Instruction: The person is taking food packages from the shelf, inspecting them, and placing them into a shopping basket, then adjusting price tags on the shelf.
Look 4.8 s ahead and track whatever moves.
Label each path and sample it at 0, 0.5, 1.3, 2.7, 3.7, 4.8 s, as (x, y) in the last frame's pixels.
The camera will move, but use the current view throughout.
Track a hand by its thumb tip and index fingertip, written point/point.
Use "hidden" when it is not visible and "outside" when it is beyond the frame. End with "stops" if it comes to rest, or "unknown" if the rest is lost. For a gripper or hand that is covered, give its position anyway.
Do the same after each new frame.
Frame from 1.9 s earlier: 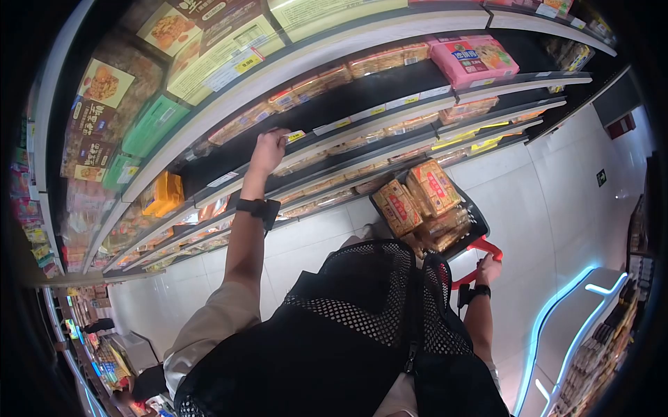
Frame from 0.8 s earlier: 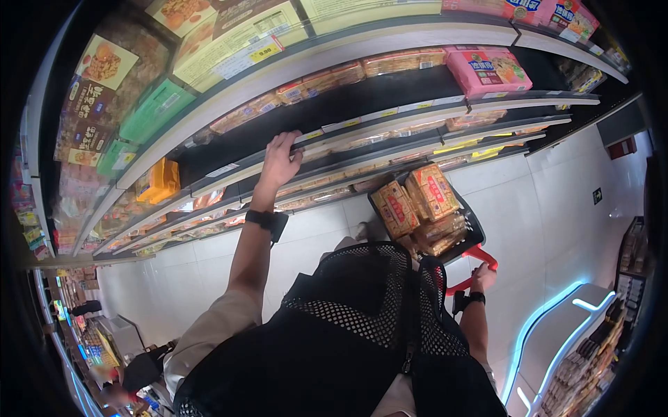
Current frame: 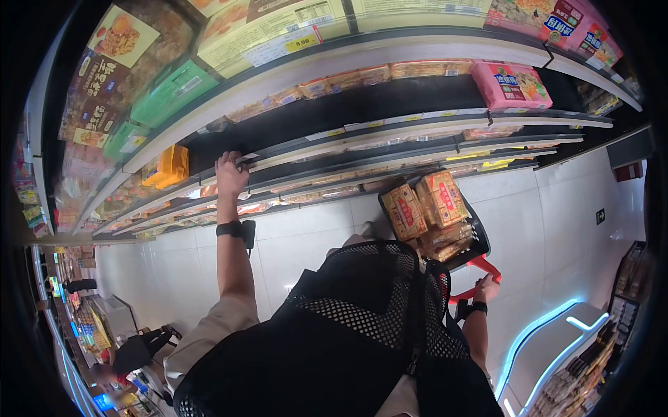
white and yellow price tag: (242, 160) (268, 148) (258, 153) (289, 138) (287, 146) (290, 137)
left hand: (242, 163)/(238, 153) (258, 145)/(260, 143) (243, 152)/(246, 147) (277, 134)/(280, 129) (281, 151)/(285, 140) (280, 133)/(283, 129)

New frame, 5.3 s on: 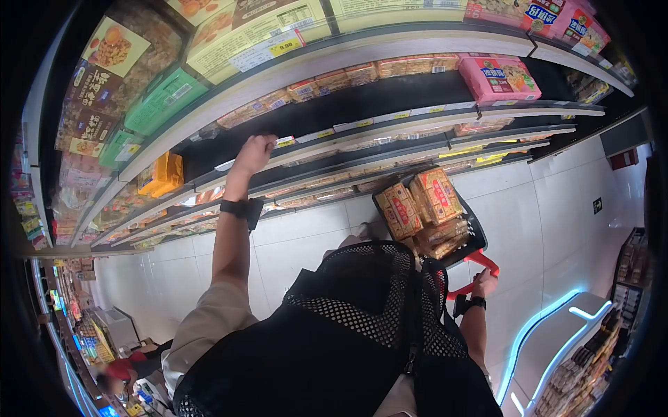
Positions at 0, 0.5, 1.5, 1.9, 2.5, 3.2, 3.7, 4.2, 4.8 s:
white and yellow price tag: (224, 166) (224, 166) (231, 165) (220, 168) (208, 170) (220, 149) (243, 151) (247, 155) (249, 156)
left hand: (271, 140)/(277, 135) (278, 151)/(278, 141) (232, 167)/(233, 158) (219, 168)/(216, 164) (211, 168)/(213, 163) (223, 145)/(227, 141) (247, 148)/(249, 144) (254, 155)/(253, 149) (259, 157)/(259, 149)

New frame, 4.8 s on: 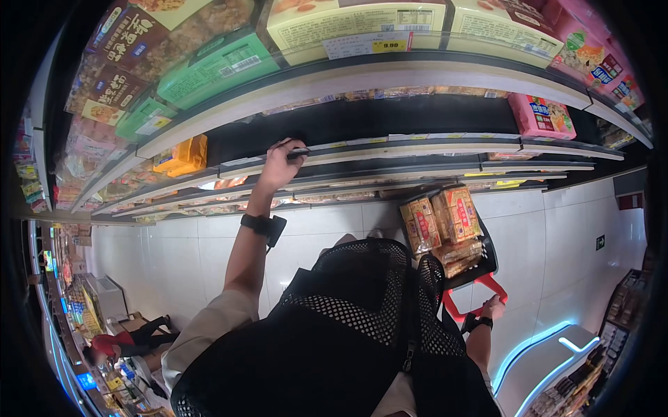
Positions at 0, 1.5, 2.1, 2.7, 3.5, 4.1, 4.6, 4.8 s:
left hand: (303, 154)/(304, 144) (310, 155)/(311, 139) (310, 155)/(311, 143) (311, 155)/(312, 142) (297, 158)/(290, 142) (247, 164)/(243, 155) (244, 167)/(243, 155) (252, 165)/(252, 152)

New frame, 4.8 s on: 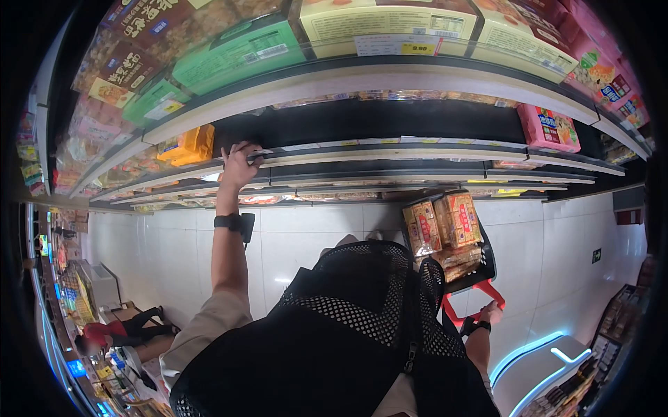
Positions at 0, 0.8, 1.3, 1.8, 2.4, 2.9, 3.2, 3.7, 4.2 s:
white and yellow price tag with red edge: (250, 155) (249, 156) (234, 157) (232, 153) (243, 133) (246, 137) (240, 139) (230, 145) (317, 209)
white and yellow price tag: hidden hidden hidden hidden hidden hidden hidden (250, 158) (308, 240)
left hand: (261, 158)/(261, 145) (272, 157)/(271, 143) (236, 161)/(235, 148) (231, 151)/(233, 146) (237, 142)/(238, 134) (238, 142)/(236, 144) (234, 144)/(231, 148) (234, 154)/(239, 152) (314, 208)/(324, 205)
right hand: (496, 297)/(489, 304) (496, 296)/(489, 304) (496, 296)/(489, 303) (496, 296)/(490, 303) (496, 296)/(488, 304) (496, 296)/(489, 304) (495, 296)/(488, 304) (495, 297)/(493, 306) (459, 268)/(460, 263)

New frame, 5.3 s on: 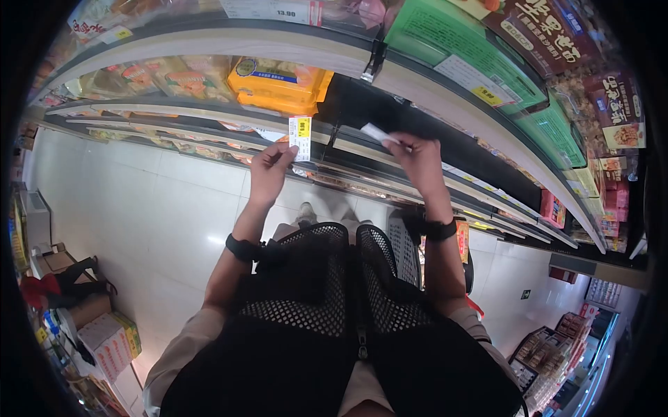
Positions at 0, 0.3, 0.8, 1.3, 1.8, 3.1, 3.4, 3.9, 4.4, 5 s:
white and yellow price tag with red edge: (300, 139) (289, 139) (287, 140) (284, 143) (283, 143) (313, 149) (308, 112) (299, 112) stops
white and yellow price tag: (378, 134) (369, 131) (360, 127) (360, 129) (361, 132) hidden hidden hidden hidden hidden
left hand: (294, 145)/(299, 143) (283, 146)/(286, 140) (282, 147)/(286, 144) (279, 151)/(283, 147) (279, 151)/(283, 148) (302, 159)/(310, 151) (288, 150)/(286, 137) (282, 164)/(281, 155) (283, 165)/(282, 157) (285, 166)/(286, 158)
right hand: (389, 142)/(391, 133) (384, 127)/(380, 124) (371, 121)/(367, 119) (365, 122)/(362, 117) (368, 129)/(364, 126) (324, 153)/(321, 150) (330, 115)/(327, 110) (319, 114)/(317, 110) (309, 117)/(315, 113) (318, 127)/(316, 114)

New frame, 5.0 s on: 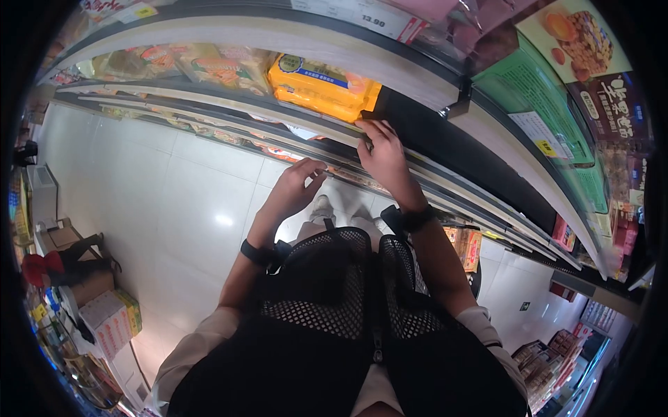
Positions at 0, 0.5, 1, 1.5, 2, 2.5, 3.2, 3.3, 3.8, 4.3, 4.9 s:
black shopping basket with red handle: (457, 255) (457, 255) (457, 255) (466, 280) (468, 279) (470, 281) (469, 280) (471, 280) (475, 285) (475, 291) (538, 328)
clear pastry package with red and yellow label: hidden hidden hidden hidden hidden hidden hidden hidden (460, 212) (480, 277) (531, 340)
left hand: (324, 174)/(324, 165) (415, 175)/(419, 164) (446, 186)/(451, 161) (424, 85)/(409, 86) (434, 67)/(437, 63) (486, 216)/(487, 213) (435, 159)/(427, 140) (427, 153)/(424, 137) (450, 222)/(446, 206) (482, 271)/(478, 261) (543, 321)/(543, 318)
right hand: (363, 136)/(362, 123) (435, 231)/(434, 227) (451, 326)/(453, 324) (454, 321)/(462, 331) (456, 323)/(466, 332) (470, 322)/(467, 327) (469, 325)/(467, 329) (469, 326)/(467, 330) (470, 327)/(467, 331) (466, 321)/(463, 325) (525, 347)/(539, 338)

